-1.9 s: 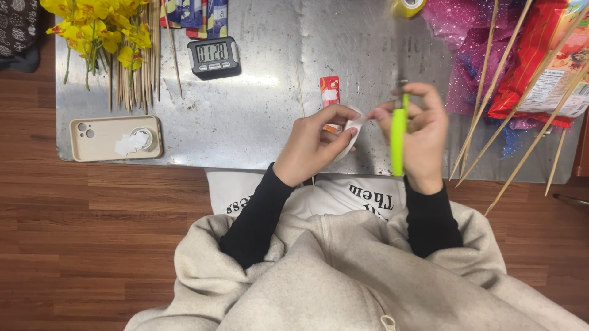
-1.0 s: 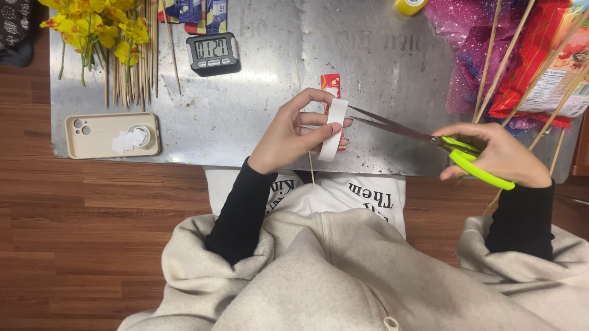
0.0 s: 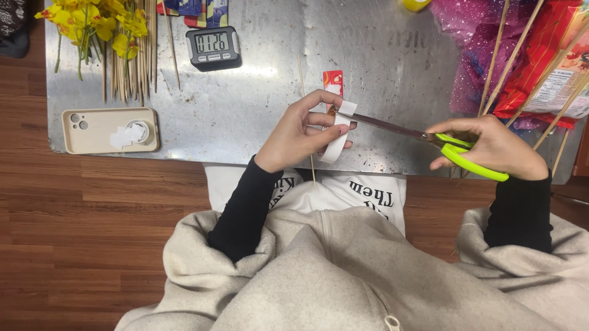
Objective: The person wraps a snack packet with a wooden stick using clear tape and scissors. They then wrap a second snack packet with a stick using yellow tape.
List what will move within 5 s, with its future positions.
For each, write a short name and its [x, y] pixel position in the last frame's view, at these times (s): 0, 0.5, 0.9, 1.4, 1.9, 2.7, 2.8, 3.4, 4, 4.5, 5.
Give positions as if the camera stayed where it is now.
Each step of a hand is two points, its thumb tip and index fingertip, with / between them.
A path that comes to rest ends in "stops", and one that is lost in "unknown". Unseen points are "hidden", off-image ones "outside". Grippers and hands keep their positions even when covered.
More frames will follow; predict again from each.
green-handled scissors: [428, 137] [418, 137] [428, 120] [386, 78] [374, 82] [348, 82] [348, 82] [342, 86] [341, 96] [343, 93] [380, 92]
white tape roll: [334, 134] [334, 131] [331, 136] [342, 156] [330, 155] [333, 164] [332, 164] [332, 166] [327, 173] [328, 172] [338, 133]
thin wooden stick: [303, 101] [303, 101] [303, 101] [303, 101] [303, 101] [303, 101] [303, 101] [303, 101] [314, 118] [293, 110] [293, 110]
left hand: [349, 128]/[344, 112] [344, 126]/[346, 87] [338, 125]/[333, 83] [355, 148]/[353, 109] [342, 146]/[331, 110] [336, 143]/[330, 117] [335, 143]/[329, 117] [344, 148]/[330, 112] [345, 153]/[333, 112] [344, 153]/[334, 114] [338, 143]/[335, 84]
right hand: [436, 166]/[425, 139] [433, 195]/[411, 133] [418, 155]/[423, 125] [358, 105]/[379, 79] [353, 112]/[368, 86] [336, 106]/[350, 83] [336, 106]/[352, 84] [336, 106]/[350, 87] [342, 111]/[354, 98] [341, 110]/[354, 96] [361, 110]/[373, 97]

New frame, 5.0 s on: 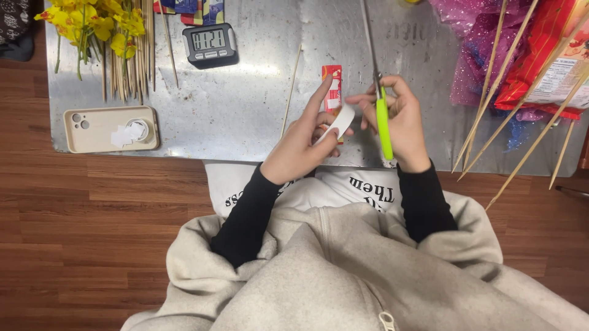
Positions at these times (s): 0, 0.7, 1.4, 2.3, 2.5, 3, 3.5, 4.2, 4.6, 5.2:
green-handled scissors: [378, 85] [370, 97] [418, 86] [422, 137] [419, 135] [415, 134] [414, 133] [443, 143] [474, 163] [471, 166]
white tape roll: [335, 127] [335, 117] [334, 135] [326, 135] [326, 137] [326, 137] [327, 137] [363, 116] [408, 104] [423, 74]
left hand: [335, 136]/[331, 77] [341, 124]/[327, 62] [345, 127]/[351, 105] [333, 127]/[337, 108] [334, 129]/[341, 111] [334, 126]/[342, 109] [336, 127]/[344, 107] [378, 105]/[388, 88] [430, 83]/[433, 78] [431, 88]/[447, 37]
right hand: [359, 103]/[371, 90] [356, 114]/[373, 96] [377, 106]/[403, 75] [430, 175]/[414, 133] [427, 170]/[412, 131] [422, 166]/[410, 131] [420, 156]/[410, 131] [442, 180]/[444, 140] [463, 199]/[479, 160] [466, 189]/[476, 163]

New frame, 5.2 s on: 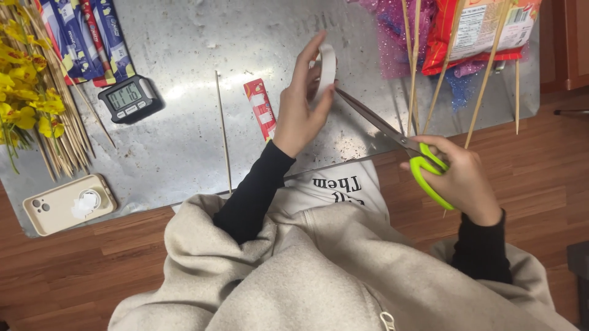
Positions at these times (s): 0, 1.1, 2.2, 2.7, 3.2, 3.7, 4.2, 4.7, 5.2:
green-handled scissors: [409, 144] [363, 92] [351, 94] stops
white tape roll: [323, 74] [331, 86] [323, 93] stops
left hand: [331, 87]/[320, 37] [338, 115]/[371, 83] [205, 145]/[250, 137] [217, 142]/[254, 135] [276, 151]/[243, 99] [276, 149]/[242, 99] [277, 150]/[242, 98] [276, 149]/[242, 97] [261, 140]/[238, 99]
right hand: [407, 170]/[410, 143] [359, 122]/[379, 98] [264, 141]/[265, 130] [265, 140]/[264, 138] [270, 139]/[272, 139] [269, 133]/[272, 133] [270, 134]/[273, 134] [270, 133]/[272, 134] [265, 139]/[274, 123]

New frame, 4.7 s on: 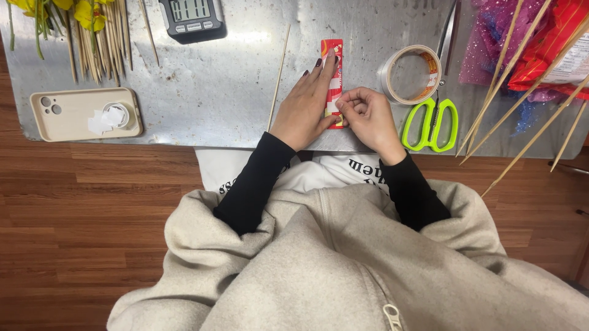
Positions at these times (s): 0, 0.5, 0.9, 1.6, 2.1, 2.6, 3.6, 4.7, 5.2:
slim red snack packet: [334, 85] [334, 85] [333, 85] [357, 74] [355, 73] [354, 72] [355, 78] [300, 66] [190, 81]
left hand: [338, 121]/[332, 54] [328, 106]/[328, 55] [326, 110]/[327, 54] [346, 92]/[347, 106] [341, 94]/[346, 117] [343, 96]/[346, 124] [350, 105]/[349, 127] [323, 100]/[324, 109] [213, 111]/[227, 120]
right hand: [338, 102]/[339, 104] [332, 106]/[349, 93] [331, 106]/[343, 103] [354, 87]/[347, 111] [354, 93]/[347, 120] [354, 99]/[348, 127] [357, 90]/[352, 117] [325, 100]/[322, 89] [218, 114]/[207, 105]

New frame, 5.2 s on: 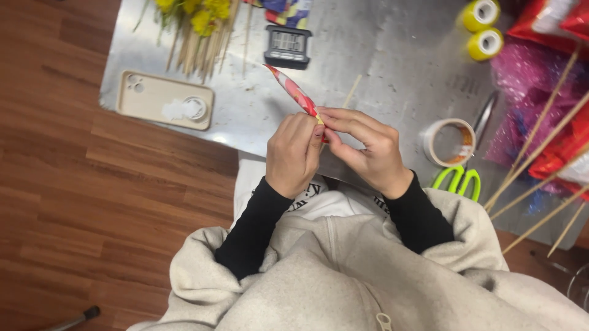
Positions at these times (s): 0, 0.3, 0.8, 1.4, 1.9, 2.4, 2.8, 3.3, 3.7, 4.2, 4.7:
slim red snack packet: [300, 97] [253, 100] [214, 97] [215, 96] [212, 97] [235, 96] [318, 95] [400, 131] [399, 126] [395, 128] [393, 125]
left hand: [321, 127]/[320, 137] [276, 128]/[279, 136] [239, 123]/[248, 130] [245, 120]/[248, 126] [243, 121]/[245, 126] [266, 125]/[268, 130] [338, 132]/[335, 135] [400, 154]/[399, 157] [398, 149]/[395, 138] [385, 138]/[385, 137] [388, 143]/[387, 144]
right hand: [323, 129]/[320, 120] [279, 124]/[274, 118] [240, 119]/[233, 111] [238, 104]/[232, 105] [237, 107]/[233, 107] [261, 115]/[261, 111] [341, 114]/[345, 116] [437, 135]/[441, 138] [406, 153]/[410, 151] [405, 130]/[411, 126] [391, 128]/[395, 125]

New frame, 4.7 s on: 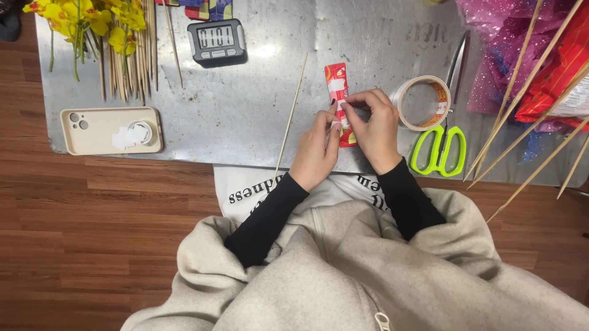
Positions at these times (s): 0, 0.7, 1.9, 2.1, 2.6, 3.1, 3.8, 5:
left hand: [337, 126]/[338, 126] [341, 127]/[341, 126] [339, 126]/[340, 127] [339, 123]/[337, 121] [334, 117]/[325, 97] [333, 120]/[331, 100] stops
right hand: [344, 105]/[347, 101] [346, 102]/[349, 101] [344, 116]/[349, 115] [349, 118]/[354, 116] [340, 95]/[342, 83] [335, 90]/[336, 85] stops

